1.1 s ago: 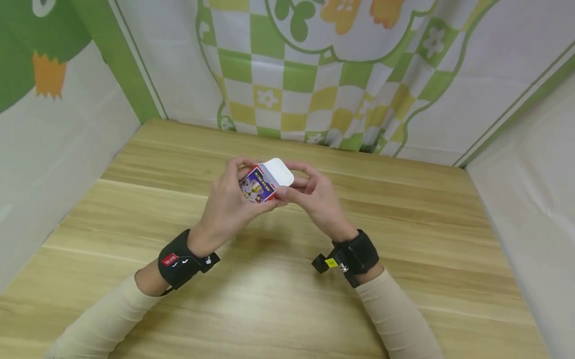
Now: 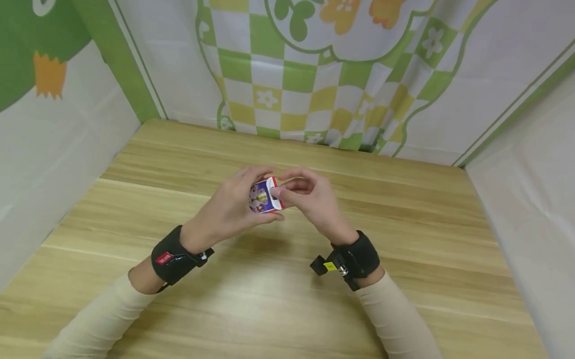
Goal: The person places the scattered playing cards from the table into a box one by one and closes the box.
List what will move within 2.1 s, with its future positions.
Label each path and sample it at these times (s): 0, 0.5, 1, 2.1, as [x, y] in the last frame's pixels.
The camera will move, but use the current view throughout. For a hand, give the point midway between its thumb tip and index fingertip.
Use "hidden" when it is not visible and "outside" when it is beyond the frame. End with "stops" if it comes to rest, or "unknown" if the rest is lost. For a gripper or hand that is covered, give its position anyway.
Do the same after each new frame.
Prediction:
left hand: [271, 196] [271, 194] [270, 194] [279, 204]

